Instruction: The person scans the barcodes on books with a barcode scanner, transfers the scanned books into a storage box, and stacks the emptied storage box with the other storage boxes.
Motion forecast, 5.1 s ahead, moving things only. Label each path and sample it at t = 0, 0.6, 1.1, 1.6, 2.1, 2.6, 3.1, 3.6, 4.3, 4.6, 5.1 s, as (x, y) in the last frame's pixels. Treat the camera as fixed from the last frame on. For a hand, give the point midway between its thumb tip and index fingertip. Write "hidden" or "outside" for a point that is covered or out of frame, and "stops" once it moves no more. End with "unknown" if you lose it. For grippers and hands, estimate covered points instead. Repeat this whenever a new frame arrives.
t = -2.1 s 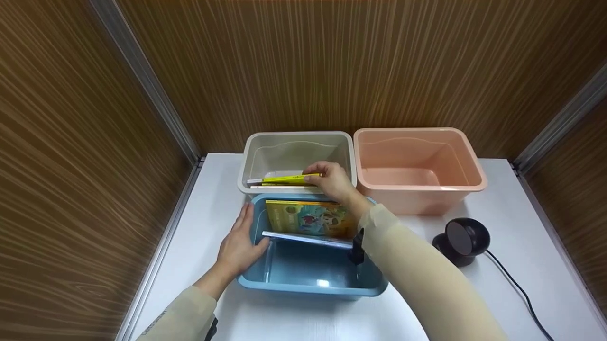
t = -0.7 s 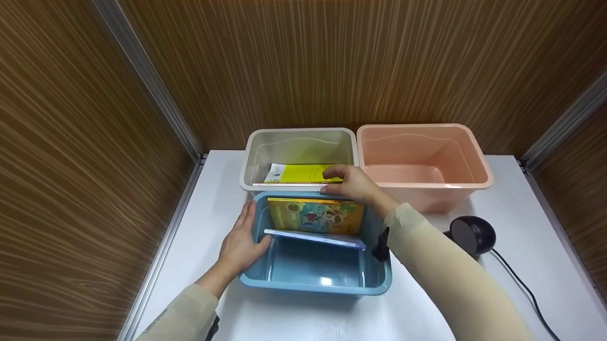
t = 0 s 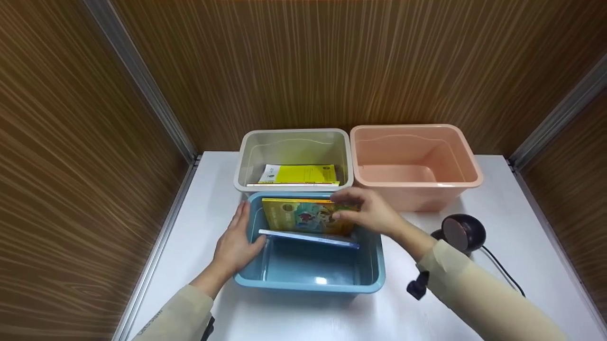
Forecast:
light blue book with lion cover: (309, 239) (309, 239) (308, 238) (308, 239) (308, 237) (310, 236) (309, 237) (310, 237) (312, 238) (313, 240) (311, 215)
right hand: (337, 205) (337, 236) (335, 239) (337, 240) (337, 235) (339, 230) (338, 231) (340, 234) (340, 227) (341, 221) (343, 201)

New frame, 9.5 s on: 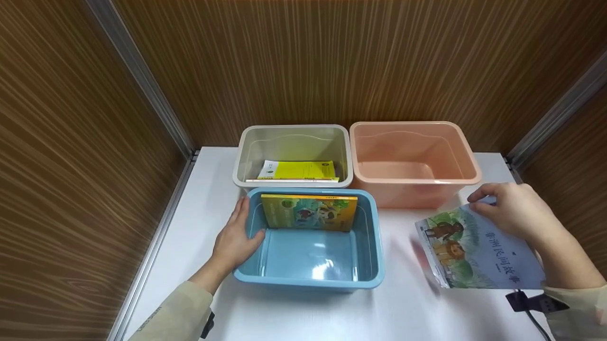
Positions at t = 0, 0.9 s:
light blue book with lion cover: (478, 248) (424, 172)
right hand: (474, 202) (456, 137)

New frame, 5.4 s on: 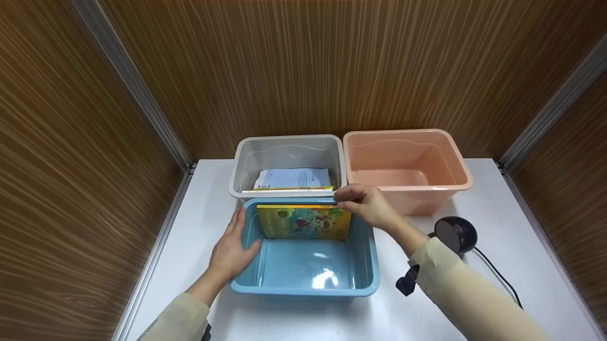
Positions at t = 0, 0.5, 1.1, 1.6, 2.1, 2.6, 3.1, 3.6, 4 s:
right hand: (341, 199) (341, 203) (340, 208) (339, 209) (338, 213) (337, 216) (338, 220) (338, 210) (336, 195)

